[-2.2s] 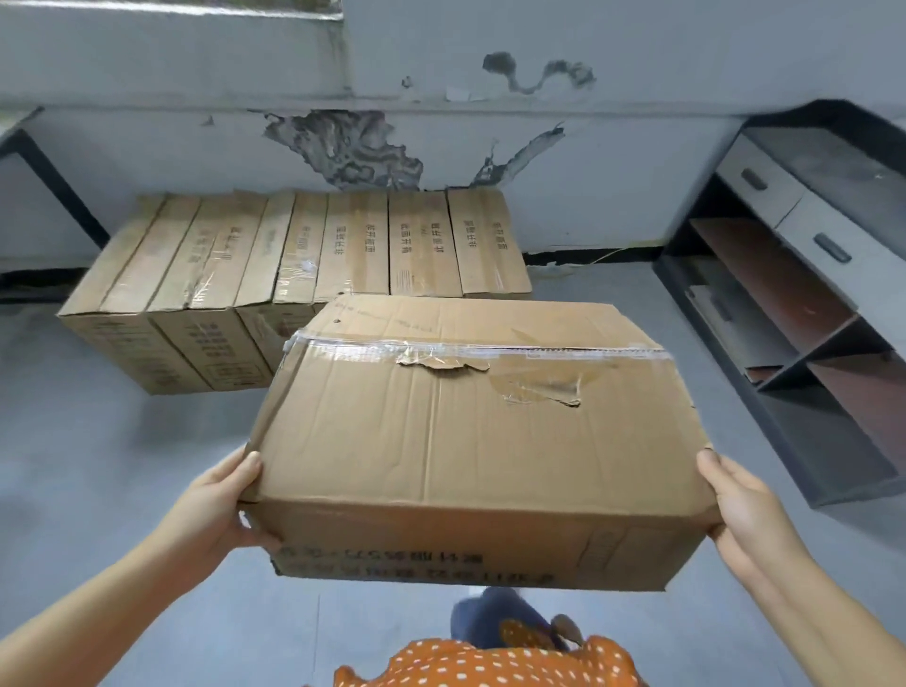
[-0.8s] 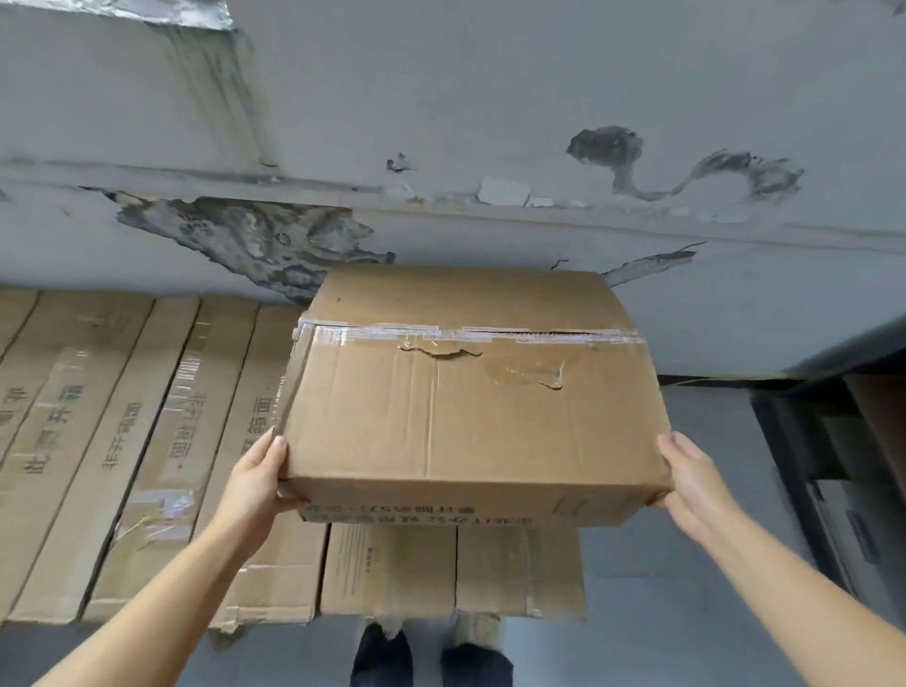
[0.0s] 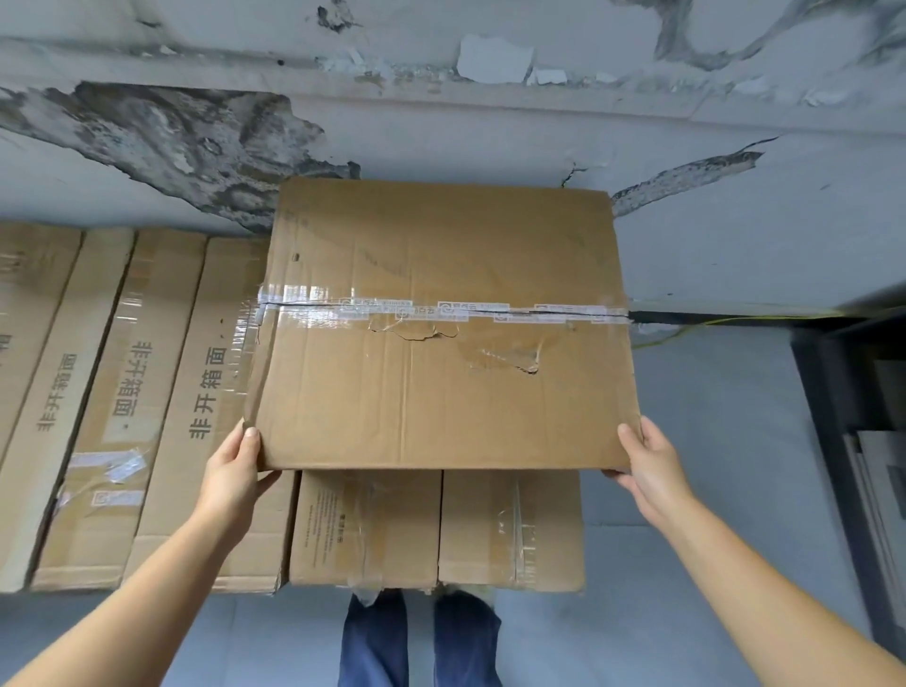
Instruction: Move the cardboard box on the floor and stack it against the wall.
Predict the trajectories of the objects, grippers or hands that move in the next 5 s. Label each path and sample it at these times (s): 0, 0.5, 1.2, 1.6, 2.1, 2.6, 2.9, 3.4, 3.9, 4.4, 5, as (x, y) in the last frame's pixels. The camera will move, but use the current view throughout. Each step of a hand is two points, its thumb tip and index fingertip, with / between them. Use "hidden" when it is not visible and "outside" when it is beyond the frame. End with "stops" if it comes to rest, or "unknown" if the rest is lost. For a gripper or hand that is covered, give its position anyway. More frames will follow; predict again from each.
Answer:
left hand: (252, 428)/(241, 419) (223, 483)/(232, 417) outside unknown
right hand: (622, 428)/(613, 413) (645, 552)/(668, 466) unknown

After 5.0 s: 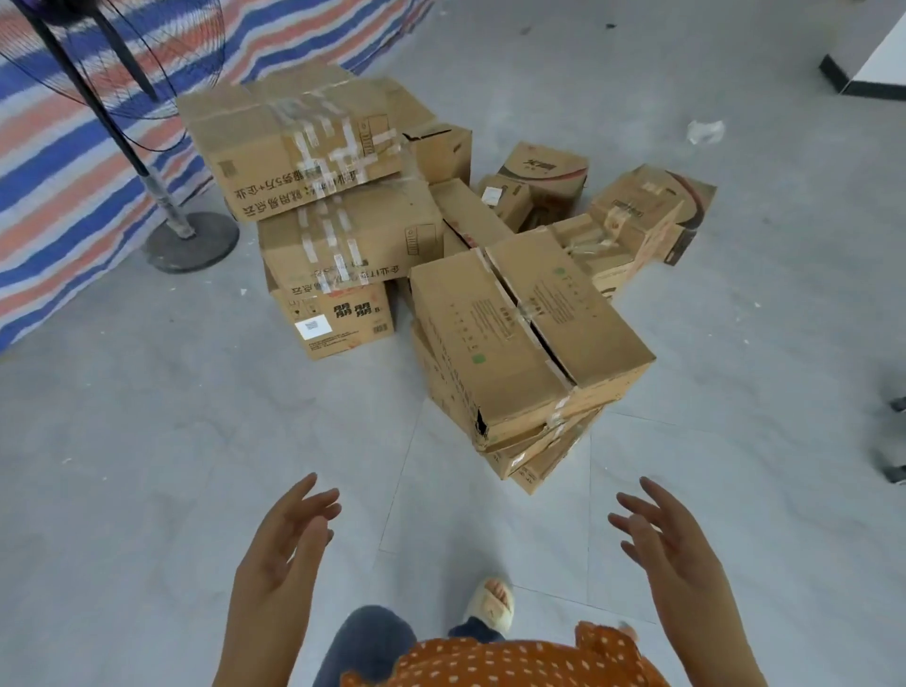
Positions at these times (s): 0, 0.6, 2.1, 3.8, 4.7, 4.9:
left hand: (333, 512)/(330, 479) (418, 280)/(423, 274) (446, 272)/(444, 276) unknown
right hand: (627, 512)/(631, 477) (545, 392)/(549, 397) (632, 377)/(605, 395) outside unknown

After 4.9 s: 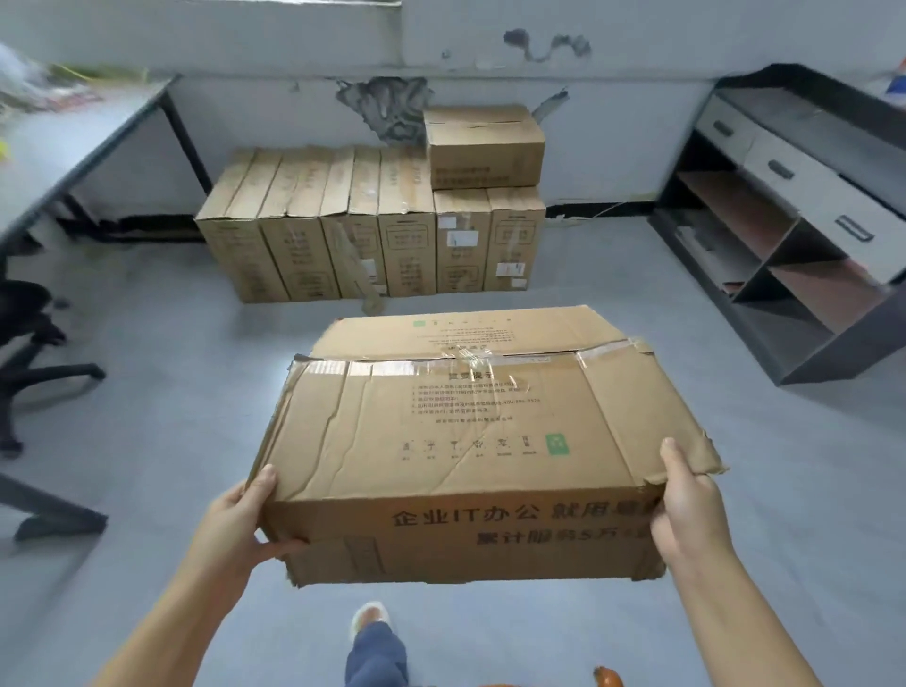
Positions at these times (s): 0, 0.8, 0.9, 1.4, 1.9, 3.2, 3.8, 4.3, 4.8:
cardboard box with loose flaps: (477, 442) (451, 270) (461, 249) (481, 177) (488, 121) stops
left hand: (278, 474)/(292, 481) (313, 217)/(322, 224) (336, 193)/(344, 201) (378, 119)/(384, 123) (401, 61)/(405, 66) (437, 91)/(439, 97) (439, 60)/(435, 63) (439, 63)/(444, 55) (433, 48)/(441, 48)
right hand: (669, 442)/(653, 441) (544, 203)/(534, 202) (553, 176)/(544, 177) (546, 108)/(540, 109) (541, 50)/(536, 51) (544, 82)/(545, 81) (544, 63)/(550, 66) (496, 57)/(508, 71) (485, 92)/(497, 71)

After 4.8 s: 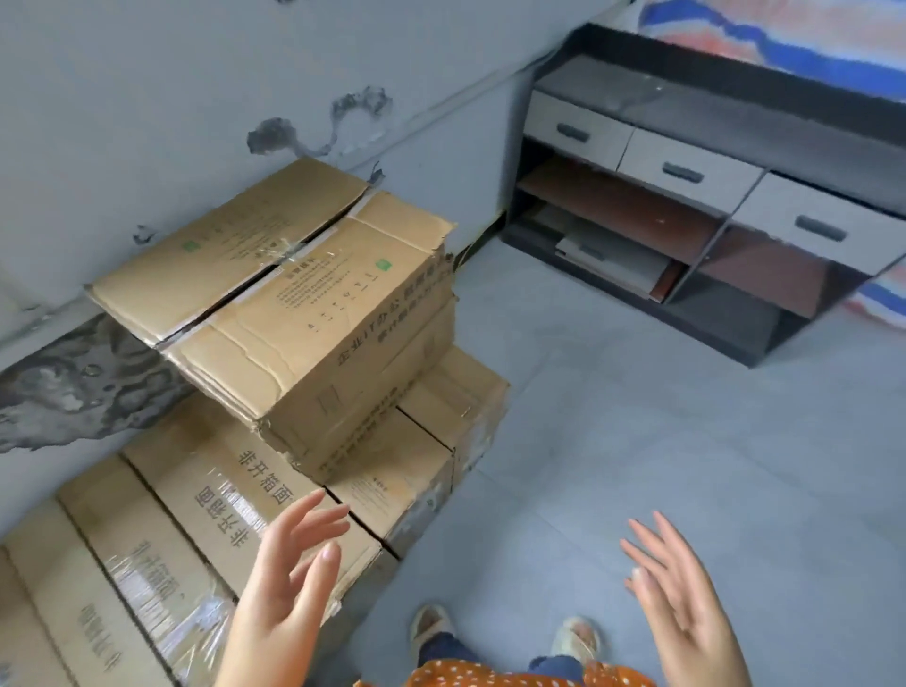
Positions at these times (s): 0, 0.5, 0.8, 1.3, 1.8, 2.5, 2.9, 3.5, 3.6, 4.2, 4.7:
left hand: (341, 556)/(341, 498) outside outside unknown
right hand: (629, 574)/(647, 517) outside unknown

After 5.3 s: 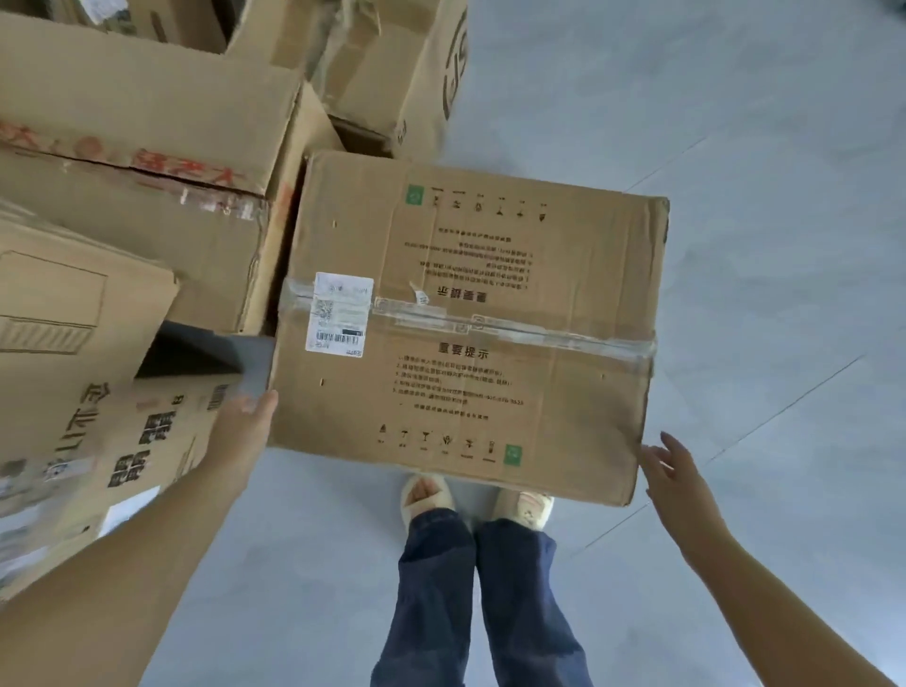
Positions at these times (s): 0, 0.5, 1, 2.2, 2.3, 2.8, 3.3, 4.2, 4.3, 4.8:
taped cardboard box with white shipping label: (467, 326) (474, 323) (538, 309) hidden hidden hidden hidden hidden hidden hidden
left hand: (273, 387)/(264, 390) (291, 390)/(291, 383) (137, 376)/(165, 334) unknown
right hand: (638, 446)/(655, 430) (638, 426)/(632, 429) outside unknown

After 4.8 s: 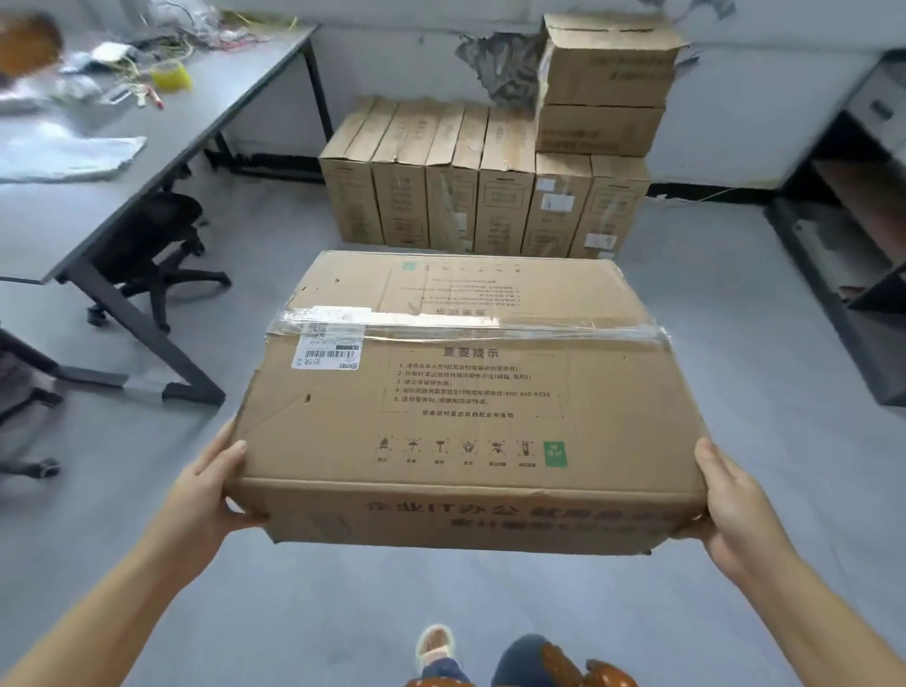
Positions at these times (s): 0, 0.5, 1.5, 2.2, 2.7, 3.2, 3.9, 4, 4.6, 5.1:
taped cardboard box with white shipping label: (467, 399) (458, 279) (439, 143) (465, 101) (481, 127) stops
left hand: (244, 443)/(252, 406) (300, 257)/(301, 237) (333, 75)/(335, 67) (389, 45)/(385, 43) (421, 91)/(416, 92) (424, 97)/(419, 106) (443, 48)/(442, 50) (447, 23)/(450, 19) outside/(458, 2) outside/(479, 9)
right hand: (700, 436)/(672, 429) (603, 224)/(590, 227) (514, 75)/(508, 77) (532, 34)/(527, 35) (524, 99)/(531, 105) (528, 103)/(527, 120) (513, 54)/(521, 59) (509, 26)/(515, 29) outside/(513, 21) (451, 14)/(473, 41)

